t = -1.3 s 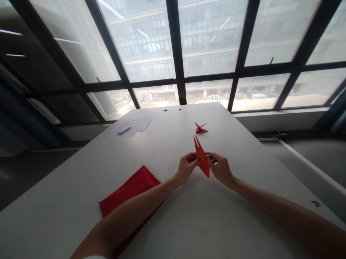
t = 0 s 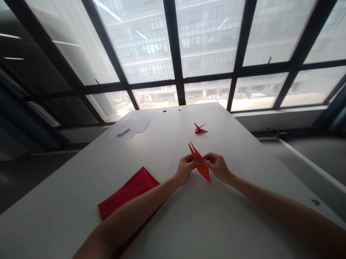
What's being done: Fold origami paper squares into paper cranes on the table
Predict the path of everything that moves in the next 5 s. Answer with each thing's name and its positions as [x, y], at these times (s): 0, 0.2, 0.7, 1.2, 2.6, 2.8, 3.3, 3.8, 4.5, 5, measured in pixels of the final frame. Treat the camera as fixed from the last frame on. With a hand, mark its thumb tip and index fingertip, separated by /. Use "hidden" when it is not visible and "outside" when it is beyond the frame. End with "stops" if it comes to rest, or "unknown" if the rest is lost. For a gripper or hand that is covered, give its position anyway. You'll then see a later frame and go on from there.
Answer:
orange folded origami paper: [200, 163] [200, 161] [204, 164] [202, 162] [204, 157] [204, 158] [204, 158] [204, 156] [204, 161] [203, 163]
left hand: [200, 158]/[200, 158] [199, 158]/[200, 157] [194, 154]/[195, 155] [199, 159]/[198, 156] [196, 155]/[195, 153] [196, 155]/[196, 152] [200, 157]/[198, 151] [197, 155]/[196, 156] [201, 157]/[201, 158] [202, 159]/[201, 162]
right hand: [202, 160]/[202, 161] [203, 159]/[202, 159] [205, 161]/[204, 163] [206, 160]/[205, 161] [206, 157]/[203, 157] [203, 159]/[201, 159] [203, 159]/[202, 159] [206, 155]/[205, 154] [203, 160]/[201, 157] [205, 156]/[202, 159]

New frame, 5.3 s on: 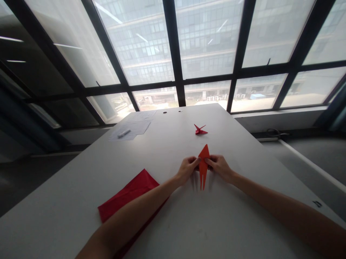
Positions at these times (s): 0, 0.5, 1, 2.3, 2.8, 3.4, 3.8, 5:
orange folded origami paper: [203, 164] [202, 162] [201, 163] [206, 158] [210, 154] stops
left hand: [202, 158]/[202, 163] [203, 161]/[204, 161] [203, 159]/[198, 159] [204, 168]/[203, 168] [204, 166]/[203, 163] [203, 161]/[204, 161] [205, 164]/[204, 158] [202, 163]/[204, 162]
right hand: [204, 158]/[204, 162] [205, 159]/[202, 156] [204, 159]/[205, 156] [206, 157]/[207, 156] [209, 154]/[210, 153] [211, 152]/[211, 152] [211, 152]/[210, 151] [209, 156]/[207, 148]

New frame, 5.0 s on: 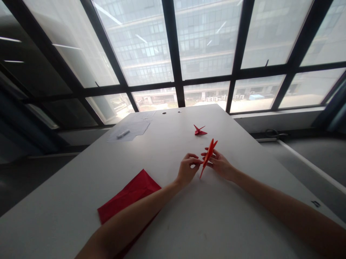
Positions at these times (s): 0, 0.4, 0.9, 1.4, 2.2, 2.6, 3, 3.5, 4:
orange folded origami paper: [208, 156] [207, 154] [211, 156] [210, 159] [201, 157] [200, 159] [197, 160] [195, 158] [196, 162]
left hand: [202, 164]/[203, 163] [202, 162]/[203, 158] [203, 163]/[203, 163] [204, 163]/[203, 158] [201, 159]/[201, 159] [203, 163]/[205, 161] [201, 161]/[201, 161] [197, 157]/[198, 159] [195, 155]/[195, 158]
right hand: [209, 157]/[207, 149] [209, 157]/[206, 149] [208, 156]/[206, 147] [206, 158]/[206, 151] [204, 161]/[202, 157] [204, 158]/[202, 161] [200, 165]/[201, 169] [200, 166]/[202, 168] [203, 166]/[203, 171]

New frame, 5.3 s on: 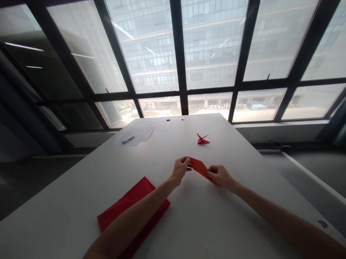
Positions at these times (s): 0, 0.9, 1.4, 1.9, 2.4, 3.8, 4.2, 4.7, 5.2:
orange folded origami paper: [201, 169] [195, 154] [195, 156] [195, 156] [195, 156] [191, 160] [191, 162] stops
left hand: [191, 157]/[193, 159] [194, 160]/[195, 160] [190, 161]/[193, 160] [188, 157]/[186, 153] [187, 157]/[185, 153] [189, 158]/[190, 154] [190, 158]/[191, 157] [190, 159]/[188, 151] [192, 161]/[191, 156]
right hand: [206, 173]/[206, 176] [194, 157]/[193, 159] [193, 158]/[194, 161] [193, 160]/[193, 161] [193, 159]/[192, 158] [194, 159]/[196, 154] [194, 159]/[197, 157] [195, 158]/[195, 152] [193, 161]/[193, 153]

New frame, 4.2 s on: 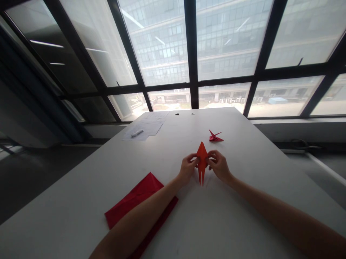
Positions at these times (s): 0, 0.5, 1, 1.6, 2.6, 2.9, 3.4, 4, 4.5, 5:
orange folded origami paper: [202, 160] [203, 161] [203, 162] [202, 161] [203, 159] [202, 156] [202, 158] [196, 155] [198, 158] [202, 155]
left hand: [201, 157]/[202, 155] [202, 158]/[199, 148] [203, 160]/[202, 154] [201, 159]/[202, 156] [199, 157]/[196, 152] [197, 157]/[196, 155] [198, 158]/[197, 157] [193, 153]/[191, 152] [200, 157]/[199, 155] [202, 158]/[201, 155]
right hand: [206, 158]/[208, 155] [207, 157]/[207, 150] [205, 160]/[205, 151] [207, 155]/[206, 153] [210, 153]/[211, 153] [211, 154]/[212, 151] [210, 155]/[209, 155] [222, 149]/[215, 149] [201, 163]/[199, 156] [213, 153]/[210, 155]

